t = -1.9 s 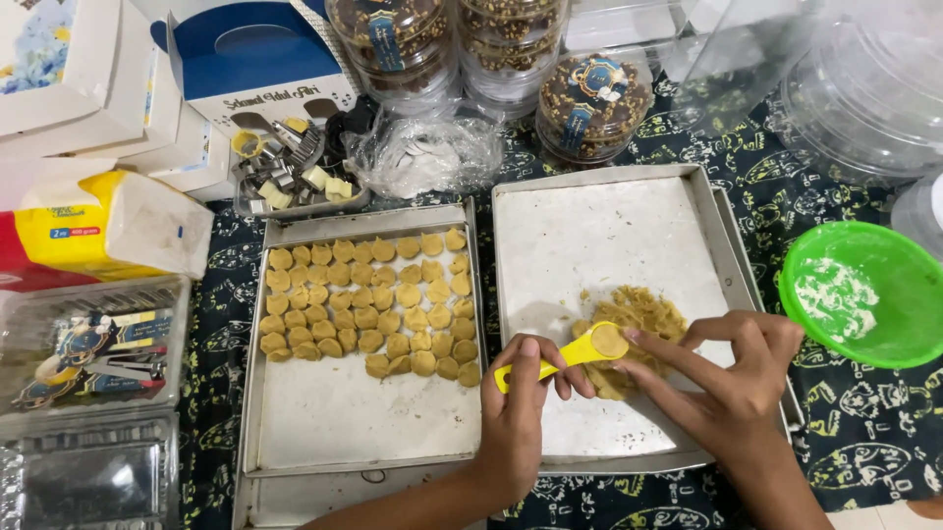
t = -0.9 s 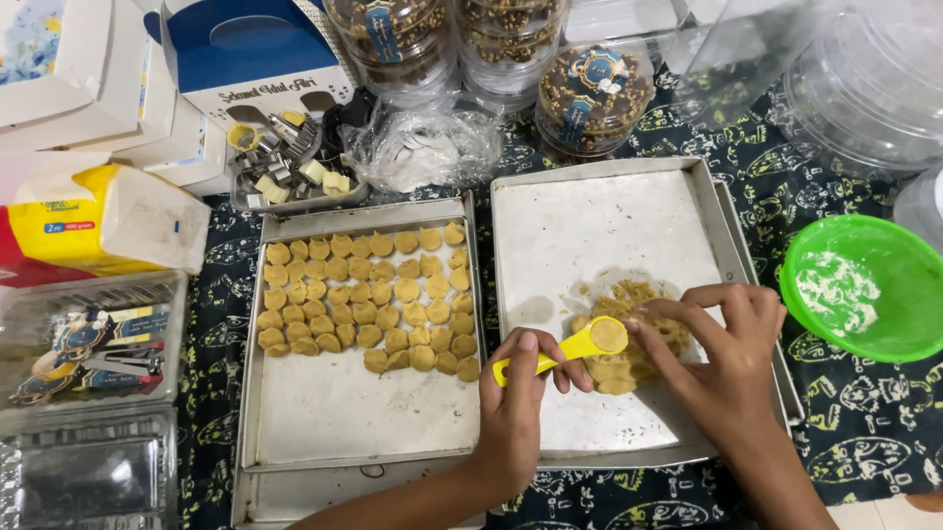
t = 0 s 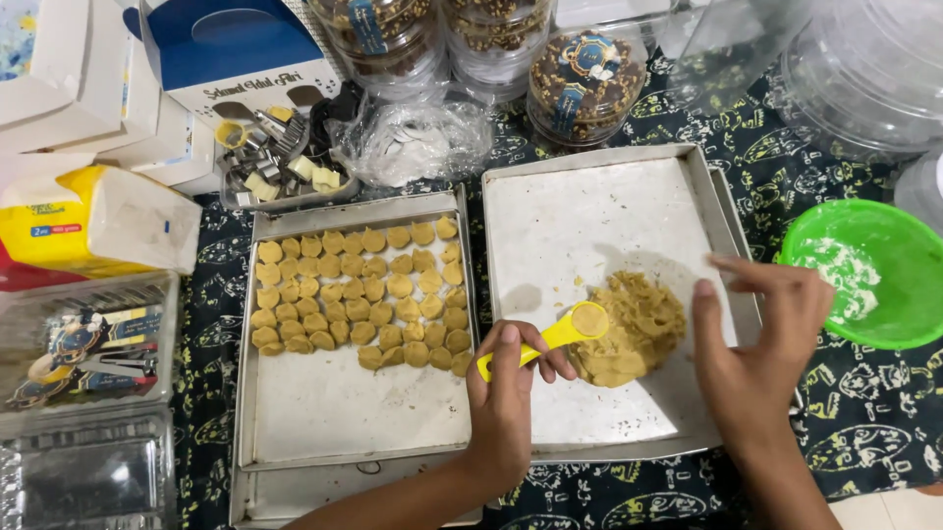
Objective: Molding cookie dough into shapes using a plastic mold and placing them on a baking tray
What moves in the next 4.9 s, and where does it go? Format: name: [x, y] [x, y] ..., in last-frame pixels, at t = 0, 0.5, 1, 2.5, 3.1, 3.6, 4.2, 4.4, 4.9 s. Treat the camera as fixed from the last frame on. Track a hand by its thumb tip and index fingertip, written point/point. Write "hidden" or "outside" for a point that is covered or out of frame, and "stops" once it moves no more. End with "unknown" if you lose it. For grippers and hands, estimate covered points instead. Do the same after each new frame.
right hand: [707, 281]/[717, 267] [737, 290]/[748, 262] [695, 314]/[691, 285] [670, 317]/[660, 303] [672, 317]/[663, 305] [672, 319]/[665, 311] [674, 319]/[664, 310] [676, 320]/[666, 314] [682, 324]/[671, 317]

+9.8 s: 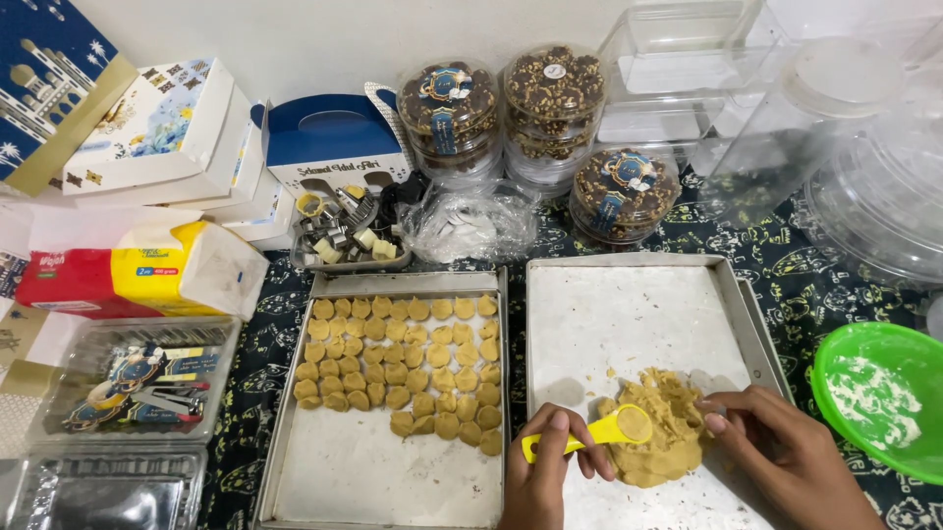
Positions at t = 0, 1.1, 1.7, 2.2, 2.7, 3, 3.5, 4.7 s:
right hand: [712, 421]/[694, 412] [713, 424]/[696, 413] [714, 425]/[696, 412] [714, 424]/[697, 412] [712, 424]/[694, 409] [717, 436]/[710, 409] [695, 478]/[687, 445] [717, 456]/[716, 423]

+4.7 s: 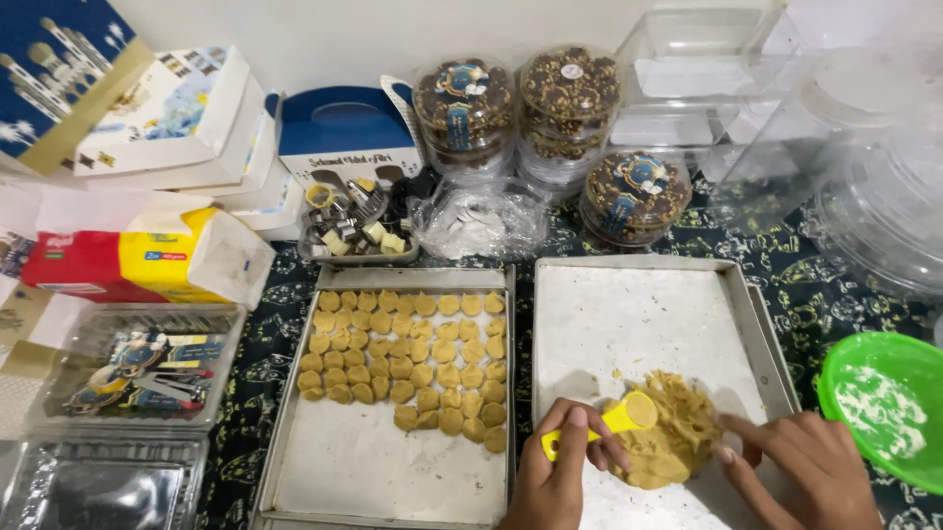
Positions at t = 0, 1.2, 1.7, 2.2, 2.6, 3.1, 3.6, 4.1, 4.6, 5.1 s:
right hand: [722, 455]/[722, 422] [643, 485]/[649, 400] [644, 484]/[644, 411] [648, 481]/[664, 409] [638, 483]/[654, 404] [642, 485]/[652, 413] [637, 490]/[648, 426] [654, 484]/[659, 460] [676, 471]/[678, 458] [664, 473]/[668, 453]

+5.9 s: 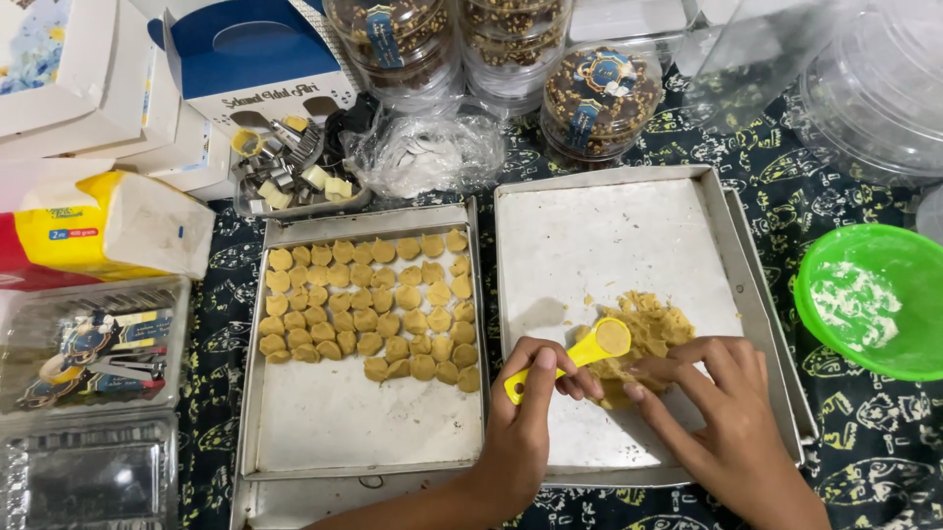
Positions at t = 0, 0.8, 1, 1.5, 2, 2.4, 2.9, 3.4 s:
yellow plastic measuring spoon: [585, 350] [587, 355] [585, 357] [584, 362] [594, 386] [594, 393] stops
left hand: [546, 354]/[574, 375] [549, 354]/[576, 379] [546, 351]/[575, 377] [551, 353]/[578, 385] [543, 346]/[586, 393] [537, 348]/[582, 399] [537, 345]/[587, 401] [528, 346]/[576, 397]
right hand: [637, 396]/[637, 367] [633, 406]/[642, 331] [634, 405]/[626, 342] [635, 397]/[628, 352] [648, 405]/[634, 380] [644, 412]/[634, 384] [641, 416]/[638, 402] [635, 417]/[630, 403]

